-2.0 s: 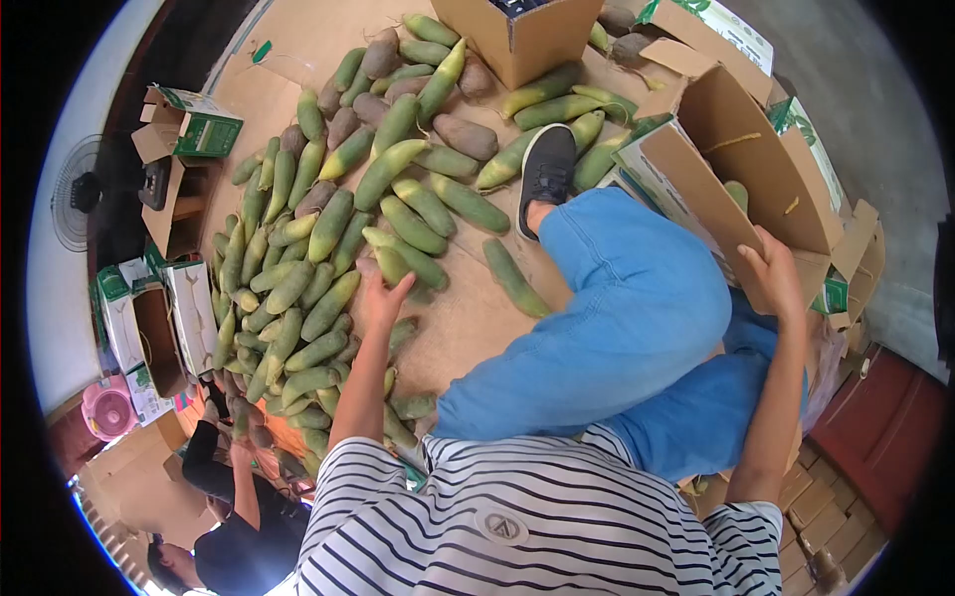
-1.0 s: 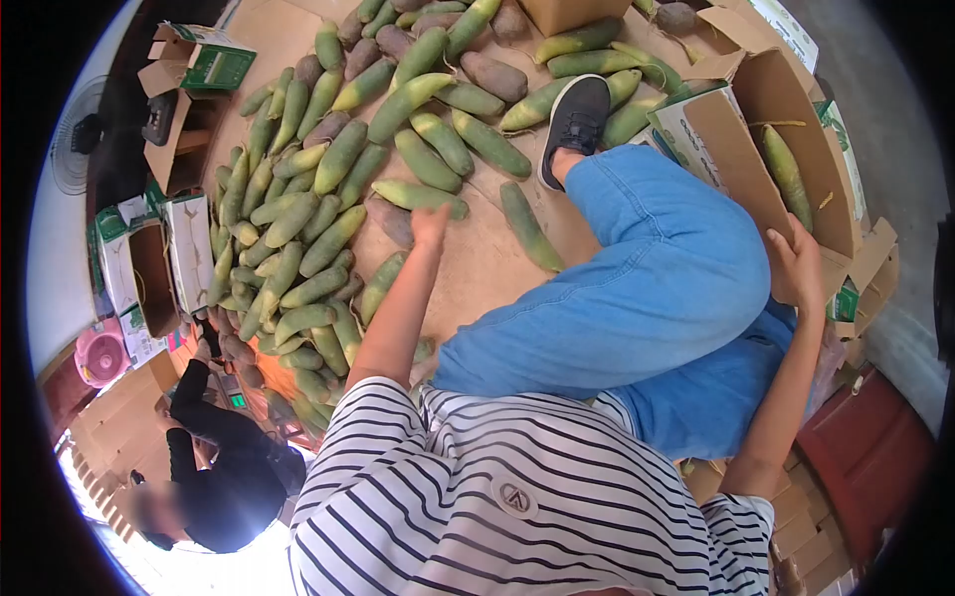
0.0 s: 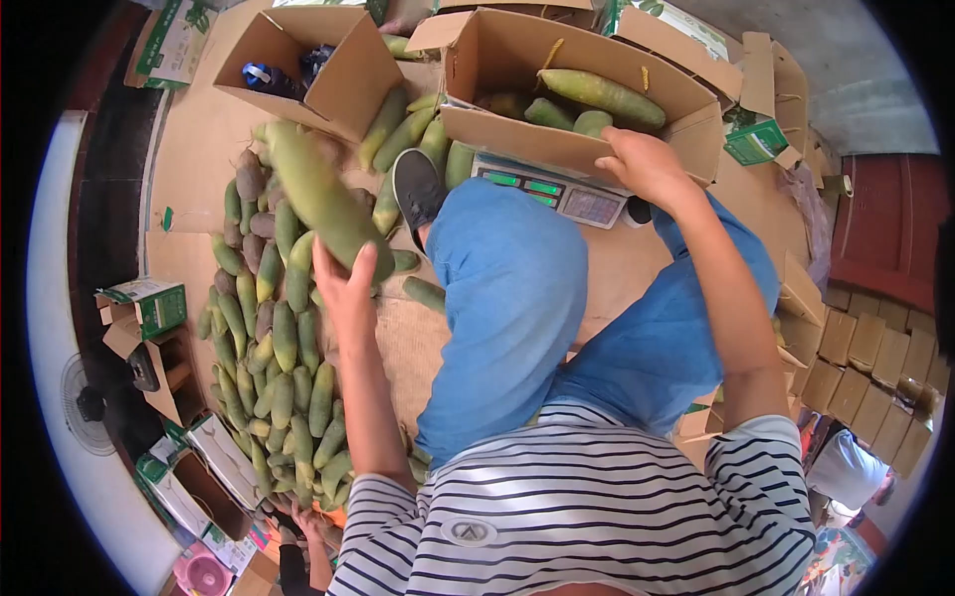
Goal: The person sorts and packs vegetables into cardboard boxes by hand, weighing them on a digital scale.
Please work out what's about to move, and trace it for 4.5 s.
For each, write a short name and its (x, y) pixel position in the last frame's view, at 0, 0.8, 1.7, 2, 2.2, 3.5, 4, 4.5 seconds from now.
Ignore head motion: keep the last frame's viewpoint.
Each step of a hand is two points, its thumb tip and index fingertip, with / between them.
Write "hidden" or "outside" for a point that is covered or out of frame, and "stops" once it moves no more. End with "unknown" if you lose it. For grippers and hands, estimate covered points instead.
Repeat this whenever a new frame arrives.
open cardboard box of radishes: (575, 92) (590, 115) (634, 128) (625, 122) (628, 125) (568, 119) (552, 114) (553, 99)
green radish: (427, 294) hidden hidden hidden hidden (410, 356) (323, 226) hidden
left hand: (370, 245)/(338, 216) (538, 239)/(539, 222) (581, 150)/(588, 118) (550, 150)/(558, 119) (557, 143)/(565, 109) (422, 350)/(414, 359) (367, 252)/(317, 234) (481, 171)/(466, 145)
right hand: (603, 164)/(610, 146) (603, 165)/(615, 146) (625, 166)/(620, 161) (626, 169)/(621, 162) (623, 166)/(615, 160) (606, 159)/(610, 136) stops

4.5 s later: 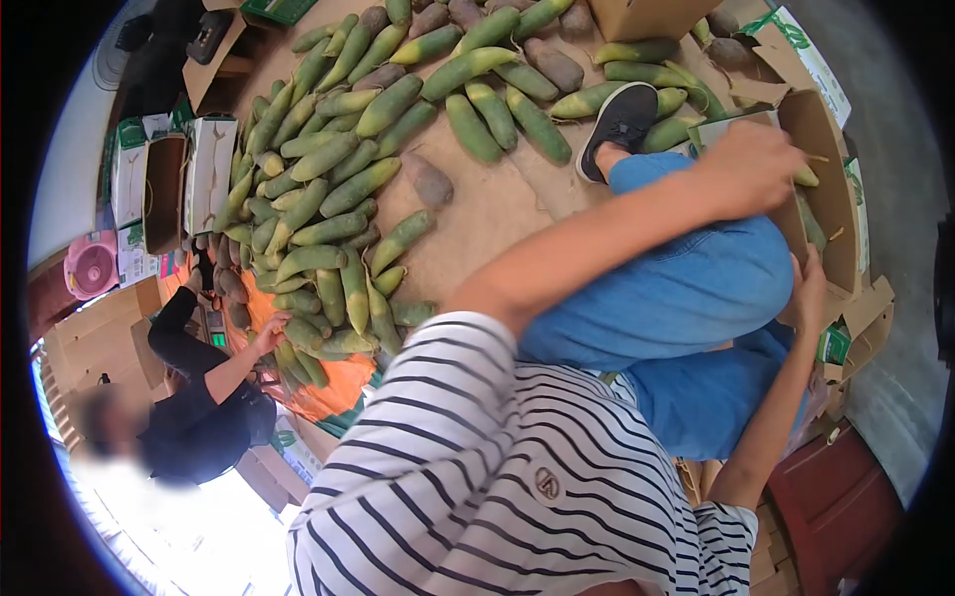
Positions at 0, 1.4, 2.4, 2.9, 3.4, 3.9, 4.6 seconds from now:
open cardboard box of radishes: (798, 186) (778, 173) (774, 172) (772, 169) stops
green radish: hidden hidden (522, 72) (538, 53) stops
green radish: (388, 106) (388, 106) (388, 106) (414, 106) (534, 112) (577, 142) (577, 142)
green radish: (358, 185) (358, 185) (358, 185) (358, 185) (358, 185) (370, 184) (543, 96)
left hand: (784, 188)/(795, 167) (352, 132)/(349, 110) (475, 73)/(447, 41) (429, 125)/(399, 122) (519, 133)/(499, 116) (371, 166)/(371, 146) (412, 123)/(412, 107)

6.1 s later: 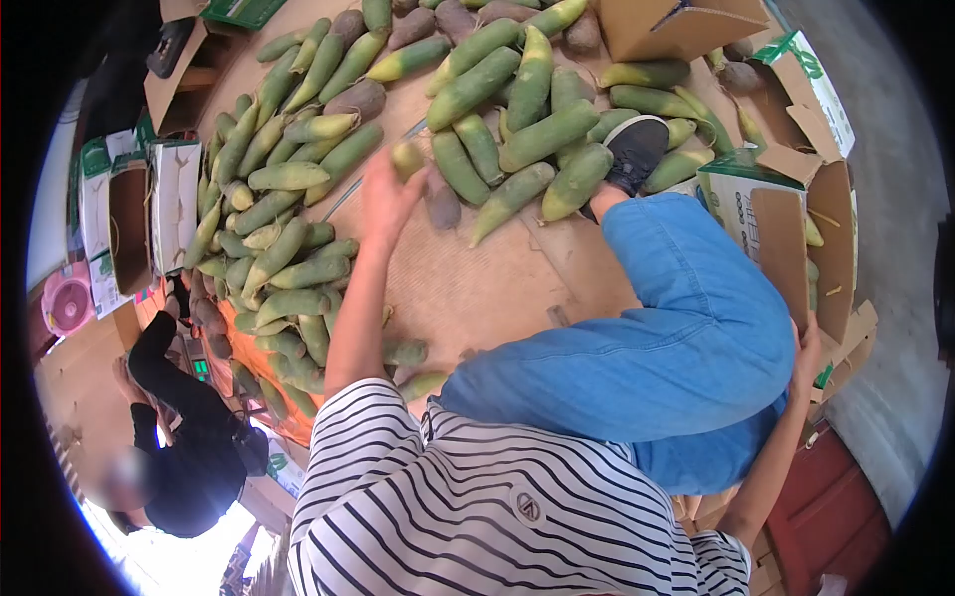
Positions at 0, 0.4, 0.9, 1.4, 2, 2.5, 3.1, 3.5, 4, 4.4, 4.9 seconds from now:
green radish: (406, 159) (487, 117) (488, 122) (488, 122) (488, 122) (536, 76) hidden hidden hidden hidden hidden
green radish: (313, 271) (313, 271) (305, 274) (351, 250) (485, 266) (514, 234) hidden hidden hidden hidden hidden
left hand: (428, 170)/(403, 146) (482, 188)/(457, 155) (339, 271)/(345, 232) (379, 276)/(401, 244) (489, 241)/(482, 195) (575, 132)/(541, 85) (604, 116)/(598, 67) (810, 347)/(830, 327) (795, 323)/(814, 295) (795, 338)/(812, 309) (792, 336)/(811, 309)
right hand: (792, 318)/(799, 308) (795, 318)/(799, 308) (796, 324)/(802, 308) (789, 326)/(799, 303) (791, 319)/(799, 311) (792, 325)/(804, 315) (789, 334)/(803, 324) (813, 386)/(824, 375) outside outside outside

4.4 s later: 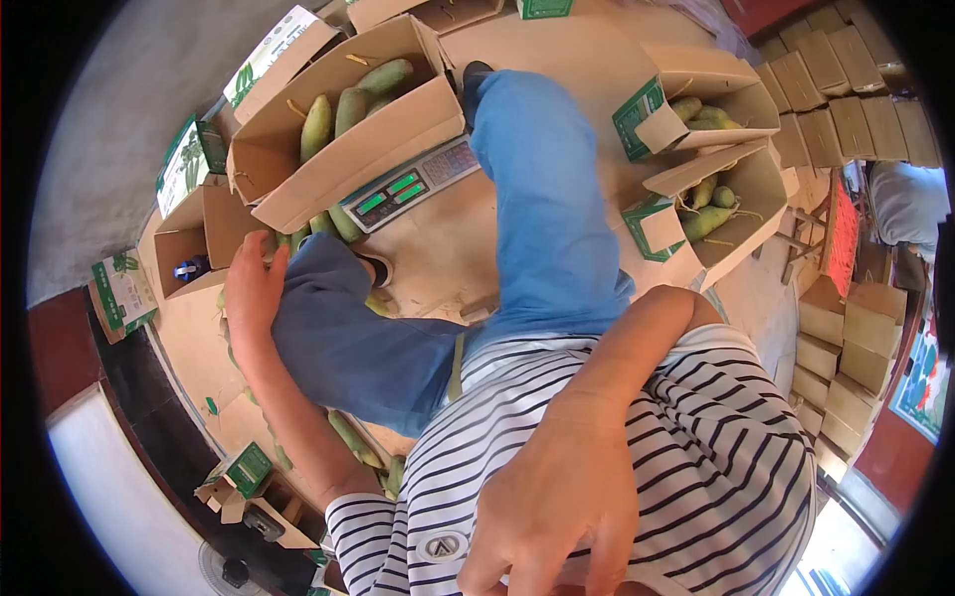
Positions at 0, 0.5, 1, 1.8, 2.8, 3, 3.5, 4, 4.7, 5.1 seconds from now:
open cardboard box of radishes: (713, 209) (713, 209) (713, 209) (713, 212) (709, 285) stops
open cardboard box of radishes: (698, 107) (698, 107) (698, 107) (698, 107) (699, 107) (700, 107) (716, 160) (716, 179) (719, 142) (719, 142)
left hand: (282, 249)/(264, 234) (287, 243)/(270, 226) (291, 233)/(275, 213) (294, 226)/(280, 209) (294, 225)/(279, 206) (296, 224)/(280, 204) (289, 228)/(275, 209) (246, 183)/(225, 153) (255, 181)/(249, 198) (256, 162)/(254, 174)
right hand: outside (623, 591)/(578, 583) (602, 155)/(574, 160) (729, 240)/(729, 251) (727, 134)/(724, 115) (712, 141)/(707, 141) (734, 212)/(732, 211) (733, 230)/(729, 223) (419, 50)/(445, 54) (458, 42)/(471, 42)

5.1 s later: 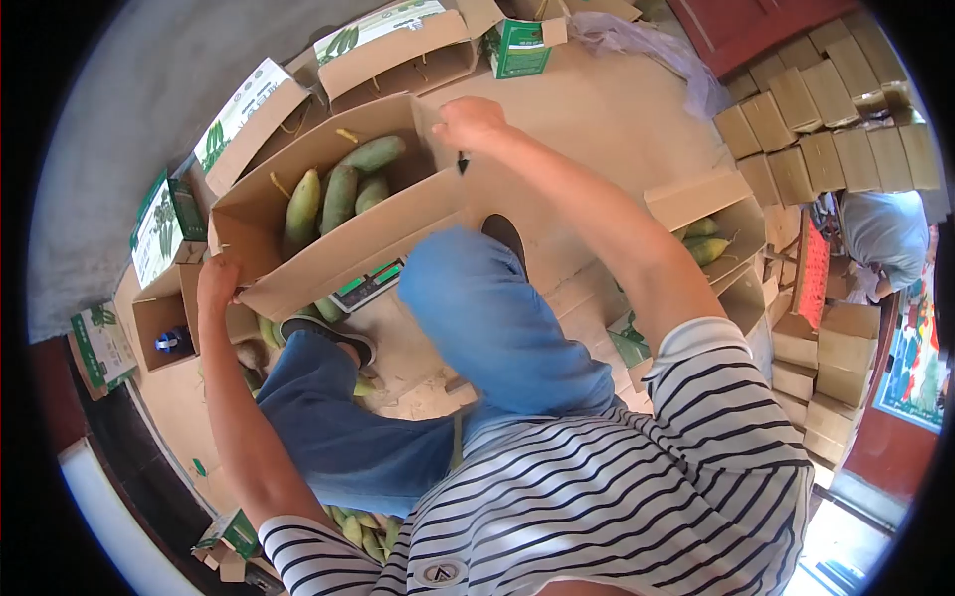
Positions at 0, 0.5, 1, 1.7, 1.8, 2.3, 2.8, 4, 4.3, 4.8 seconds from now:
open cardboard box of radishes: (336, 201) (632, 134) (678, 169) (670, 156) stops
empty green and white carton: (515, 33) (515, 33) (515, 33) (523, 10) (518, 11) (529, 69) (533, 77) (508, 13) stops
left hand: (235, 257)/(234, 268) (534, 140)/(521, 143) (588, 204)/(578, 194) (523, 243)/(523, 212) (529, 238)/(527, 208) (526, 242)/(525, 217) (516, 255)/(513, 231) (535, 240)/(536, 216) (510, 225)/(511, 202) (459, 207)/(460, 184)
right hand: (438, 131)/(451, 129) (715, 111)/(724, 114) (681, 109)/(678, 102) (525, 36)/(524, 17) (525, 37)/(520, 18) (539, 132)/(539, 130) (564, 152)/(565, 148) (455, 61)/(454, 52) (397, 54)/(396, 59) (380, 51)/(377, 54)

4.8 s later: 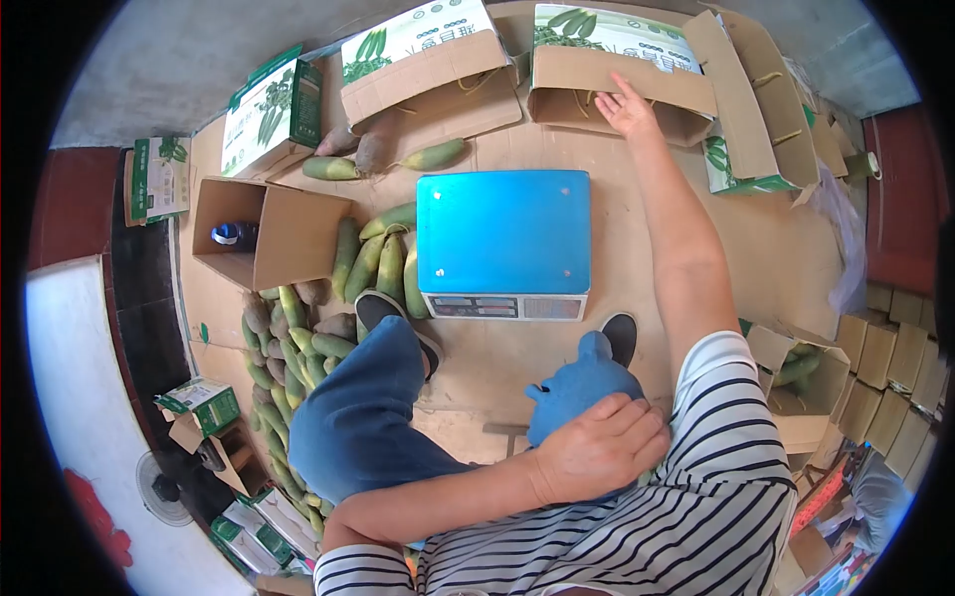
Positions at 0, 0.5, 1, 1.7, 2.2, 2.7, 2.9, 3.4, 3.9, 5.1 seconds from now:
empty green and white carton: (757, 112) (757, 112) (757, 112) (744, 101) (683, 87) (611, 64) stops
empty green and white carton: (619, 67) (621, 67) (509, 224) (490, 230) (490, 230) (490, 230) (490, 230) (482, 237) (436, 241) (480, 226)
left hand: (643, 451)/(659, 429) (642, 461)/(659, 441) (638, 495)/(656, 478) (640, 492)/(656, 477) (638, 491)/(656, 474) (630, 496)/(646, 480) (626, 500)/(641, 487) (608, 505)/(620, 496) (592, 542)/(598, 531) (578, 562)/(594, 564)
right hand: (620, 75)/(612, 72) (648, 57)/(631, 53) (523, 304)/(506, 298) (746, 145)/(760, 142) (734, 97)/(729, 94) (685, 124)/(693, 117) (689, 187)/(686, 178) (536, 250)/(534, 230) (421, 304)/(440, 265) (485, 317)/(478, 296)

